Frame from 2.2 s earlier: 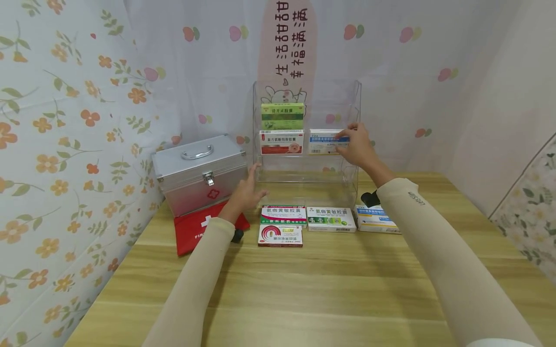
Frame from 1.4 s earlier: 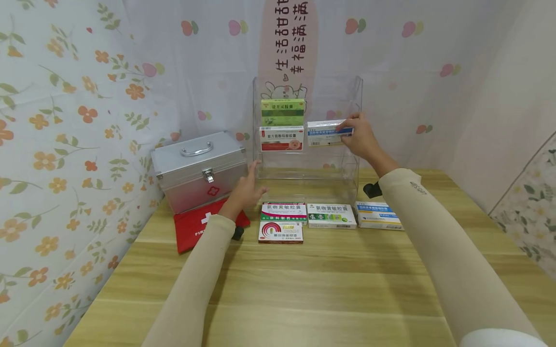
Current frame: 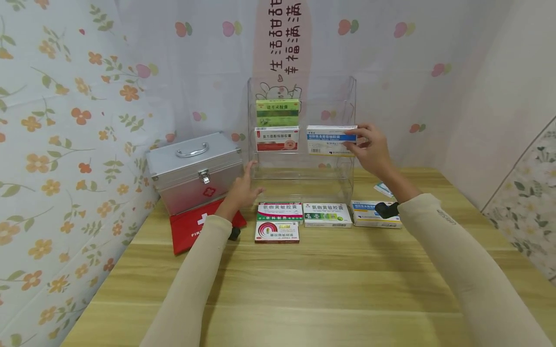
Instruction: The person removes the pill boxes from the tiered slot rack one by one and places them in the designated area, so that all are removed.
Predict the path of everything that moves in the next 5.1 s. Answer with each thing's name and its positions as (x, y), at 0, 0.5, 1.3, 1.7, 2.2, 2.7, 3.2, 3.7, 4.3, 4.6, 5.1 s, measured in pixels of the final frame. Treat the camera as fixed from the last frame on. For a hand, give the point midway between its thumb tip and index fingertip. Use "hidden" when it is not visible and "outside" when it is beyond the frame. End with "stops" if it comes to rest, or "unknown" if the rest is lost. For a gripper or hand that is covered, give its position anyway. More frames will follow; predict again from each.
blue and white pill box: (332, 140) (331, 158) (329, 189) (330, 203) (330, 217) (327, 224) (327, 230) (326, 232) stops
right hand: (348, 138) (351, 157) (350, 186) (350, 199) (348, 212) (345, 217) (346, 221) (348, 223) (349, 227) stops

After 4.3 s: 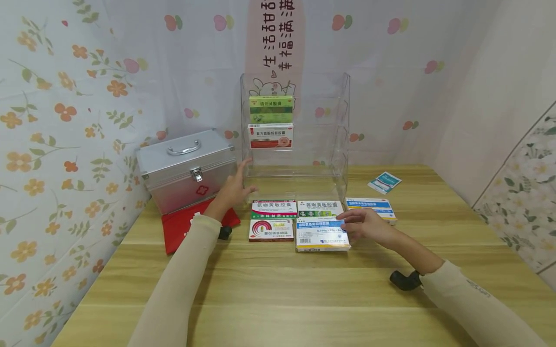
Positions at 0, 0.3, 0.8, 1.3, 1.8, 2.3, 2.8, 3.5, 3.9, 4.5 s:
right hand: (343, 224) (341, 225) (339, 224) (343, 220) (344, 202) (334, 184) (324, 167) (302, 147) (291, 139) (288, 137)

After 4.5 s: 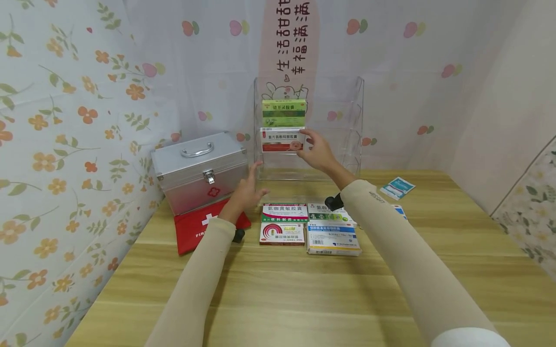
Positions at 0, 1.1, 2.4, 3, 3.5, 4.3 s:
red and white pill box: (282, 140) (280, 140) (294, 135) (302, 143) (306, 154) (315, 167)
right hand: (301, 140) (296, 142) (310, 133) (321, 142) (326, 153) (338, 166)

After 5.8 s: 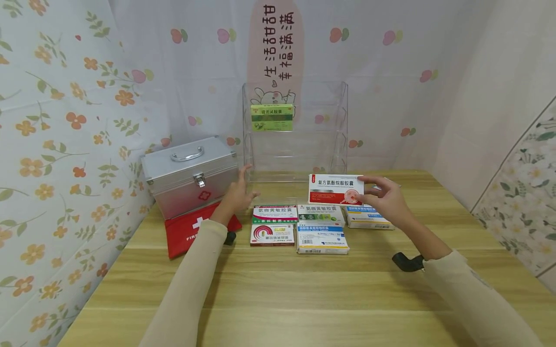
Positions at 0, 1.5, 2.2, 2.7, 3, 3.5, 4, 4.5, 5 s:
red and white pill box: (336, 189) (373, 225) (379, 238) (376, 238) (374, 239) (368, 239) stops
right hand: (361, 187) (397, 217) (402, 228) (397, 233) (397, 233) (397, 219) (381, 199) (358, 178) (339, 160)

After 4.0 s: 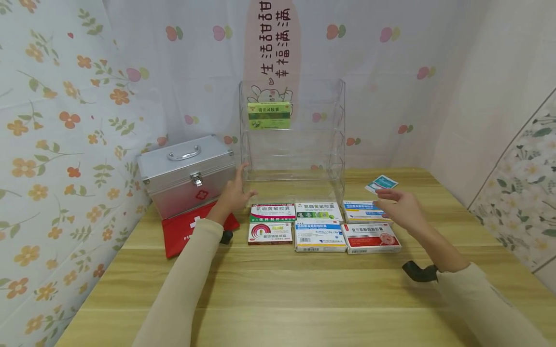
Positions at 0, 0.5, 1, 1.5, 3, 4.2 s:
right hand: (379, 197) (355, 176) (337, 158) (321, 142) (290, 119) (281, 116)

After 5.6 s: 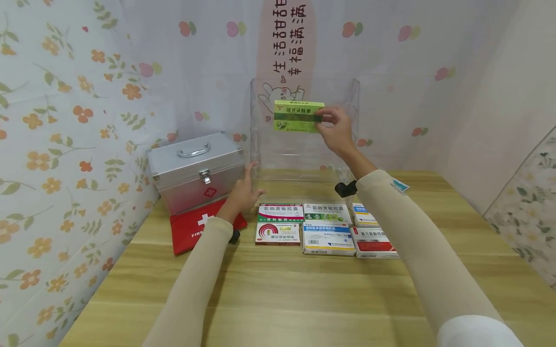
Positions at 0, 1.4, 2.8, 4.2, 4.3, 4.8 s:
green pill box: (299, 117) (314, 162) (382, 189) (427, 216) (425, 216) (420, 218)
right hand: (319, 118) (336, 162) (409, 189) (451, 210) (446, 210) (444, 209)

